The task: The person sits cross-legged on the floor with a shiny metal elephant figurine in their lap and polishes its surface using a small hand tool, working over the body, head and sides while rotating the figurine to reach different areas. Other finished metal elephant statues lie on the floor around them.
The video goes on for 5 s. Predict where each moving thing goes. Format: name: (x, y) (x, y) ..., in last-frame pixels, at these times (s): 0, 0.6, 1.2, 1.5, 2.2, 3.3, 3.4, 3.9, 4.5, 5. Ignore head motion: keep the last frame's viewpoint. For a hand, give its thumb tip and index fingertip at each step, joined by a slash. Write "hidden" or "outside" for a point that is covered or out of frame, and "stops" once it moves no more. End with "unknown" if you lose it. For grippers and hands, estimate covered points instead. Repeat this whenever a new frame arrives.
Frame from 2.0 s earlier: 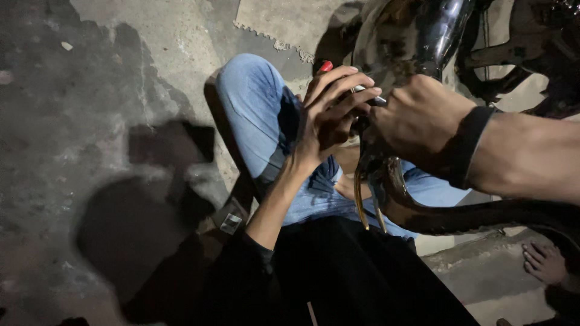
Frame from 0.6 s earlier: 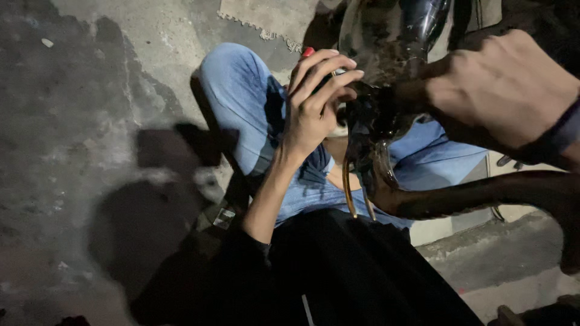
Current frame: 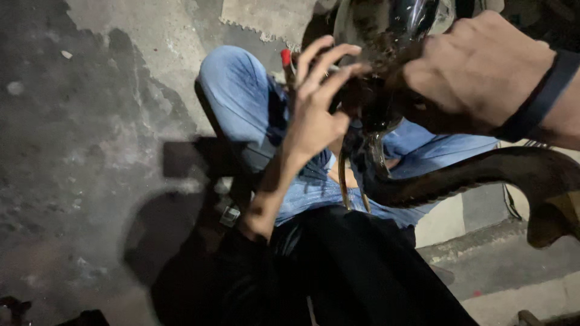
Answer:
shiny dark metal elephant with gold-tipped trunk: (381, 59) (373, 52) (379, 36) (378, 34) (379, 33) (378, 37) stops
two-pronged metal divider tool: (362, 114) (395, 108) (441, 112) (442, 111) (437, 109) (438, 114) stops
left hand: (341, 103)/(360, 70) (371, 91)/(348, 26) (388, 120)/(378, 26) (391, 109)/(361, 19) (392, 106)/(353, 20) (389, 109)/(351, 22) (387, 110)/(350, 22) (387, 114)/(350, 27) (385, 109)/(352, 26) (385, 110)/(356, 31)
right hand: (431, 87)/(430, 74) (415, 147)/(409, 116) (414, 110)/(435, 81) (413, 114)/(436, 80) (410, 111)/(428, 89) (409, 111)/(427, 92) stops

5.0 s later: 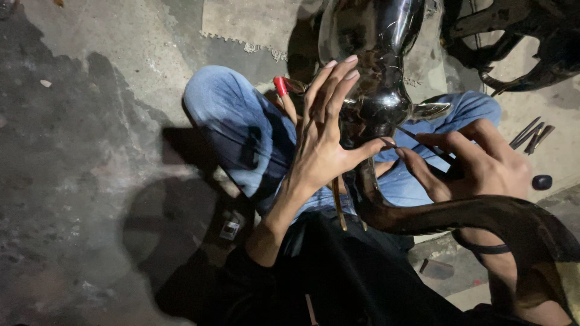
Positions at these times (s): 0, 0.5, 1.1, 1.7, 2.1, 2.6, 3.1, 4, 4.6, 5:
shiny dark metal elephant with gold-tipped trunk: (374, 78) (376, 79) (390, 72) (381, 89) (378, 117) (360, 131) (342, 121) (353, 118) (347, 93) (326, 99)
two-pronged metal divider tool: (437, 158) (419, 155) (435, 134) (433, 133) (396, 133) (400, 132) (405, 131) hidden hidden hidden
left hand: (385, 145)/(351, 75) (383, 135)/(368, 76) (402, 122)/(392, 73) (394, 137)/(389, 93) (345, 154)/(362, 110) (328, 148)/(321, 124) (296, 150)/(297, 135) (380, 160)/(356, 132) (366, 151)/(321, 109) (355, 158)/(295, 115)
right hand: (409, 155)/(426, 136) (408, 173)/(410, 132) (439, 149)/(425, 123) (462, 148)/(413, 137) (439, 142)/(425, 130) (433, 143)/(433, 109) (423, 153)/(402, 126) (426, 159)/(428, 145) (415, 158)/(416, 145) (396, 145)/(380, 144)

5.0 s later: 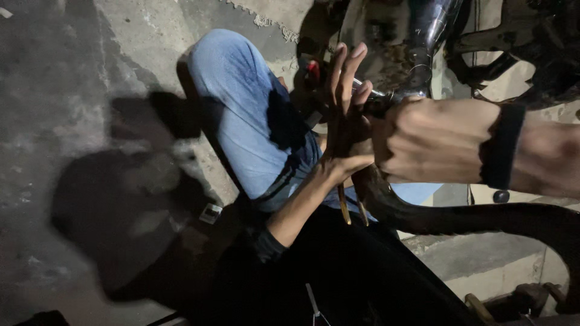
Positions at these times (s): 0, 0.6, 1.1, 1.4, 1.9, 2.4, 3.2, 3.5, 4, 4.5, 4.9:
shiny dark metal elephant with gold-tipped trunk: (395, 72) (392, 69) (416, 80) (441, 88) (456, 95) (445, 87) (444, 97) (513, 143) (487, 152) (454, 105) (455, 74)
two-pronged metal divider tool: hidden hidden (516, 124) (497, 160) (516, 169) (510, 157) outside outside outside outside hidden
left hand: (403, 139)/(365, 82) (414, 146)/(361, 82) (401, 138)/(387, 81) (459, 125)/(447, 85) (429, 72)/(424, 43) (393, 70)/(383, 79) (394, 79)/(381, 89) (395, 91)/(382, 98) (406, 164)/(392, 161) (350, 41)/outside (361, 13)/outside
right hand: (420, 136)/(404, 134) (430, 108)/(436, 93) (502, 124)/(512, 128) (499, 149)/(497, 155) (514, 157)/(514, 158) (508, 150)/(506, 151) outside outside outside outside outside

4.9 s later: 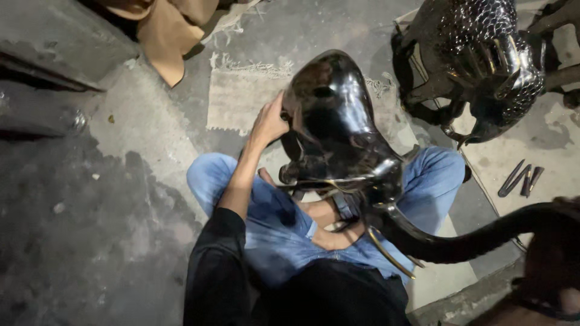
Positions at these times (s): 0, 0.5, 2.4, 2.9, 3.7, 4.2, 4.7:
shiny dark metal elephant with gold-tipped trunk: (352, 145) (368, 136) (356, 137) (378, 160) (296, 248) (332, 244) (357, 157)
left hand: (286, 117)/(287, 84) (299, 109)/(299, 85) (297, 100)/(291, 84) (276, 159)/(263, 138) (193, 276)/(184, 258) (242, 245)/(234, 234) (293, 113)/(300, 96)
right hand: (578, 251)/(558, 224) outside outside/(578, 215) (577, 211)/(572, 204) (524, 185)/(524, 181) (553, 240)/(531, 243) (552, 246)/(522, 241)

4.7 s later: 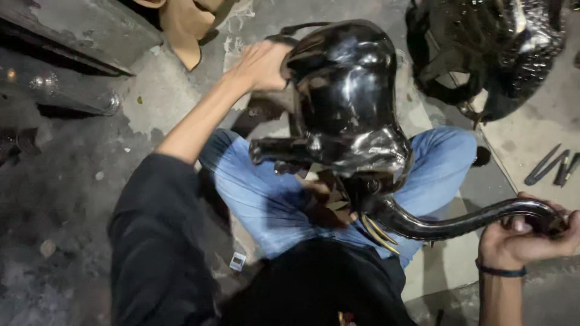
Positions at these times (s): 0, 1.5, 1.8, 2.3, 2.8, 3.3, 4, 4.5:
shiny dark metal elephant with gold-tipped trunk: (352, 122) (332, 111) (335, 111) (337, 107) (332, 104) (323, 109) (325, 113) (330, 108)
two-pronged metal divider tool: hidden (476, 217) (499, 176) (456, 145) (443, 132) (441, 147) (424, 156) (416, 136)
left hand: (286, 76)/(295, 59) (288, 81)/(296, 49) (316, 120)/(316, 92) (381, 116)/(377, 108) (321, 78)/(321, 51) (302, 114)/(289, 82) (288, 106)/(289, 81) (286, 96)/(289, 89)
right hand: (576, 224)/(539, 219) (484, 195)/(484, 208) (496, 168)/(492, 176) (449, 134)/(446, 138) (435, 121)/(433, 130) (431, 135)/(429, 143) (413, 147)/(418, 152) (402, 143)/(420, 123)

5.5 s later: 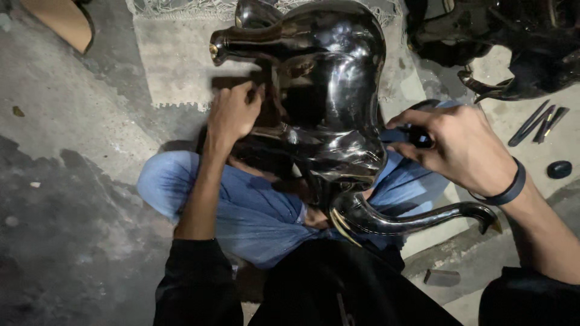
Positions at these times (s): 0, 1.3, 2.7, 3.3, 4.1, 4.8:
two-pronged metal divider tool: (406, 136) (378, 128) (373, 125) hidden hidden (365, 149)
right hand: (397, 149)/(397, 125) (406, 122)/(377, 119) (374, 138)/(389, 115) (371, 144)/(373, 143) (359, 146)/(373, 135) (361, 159)/(372, 147)

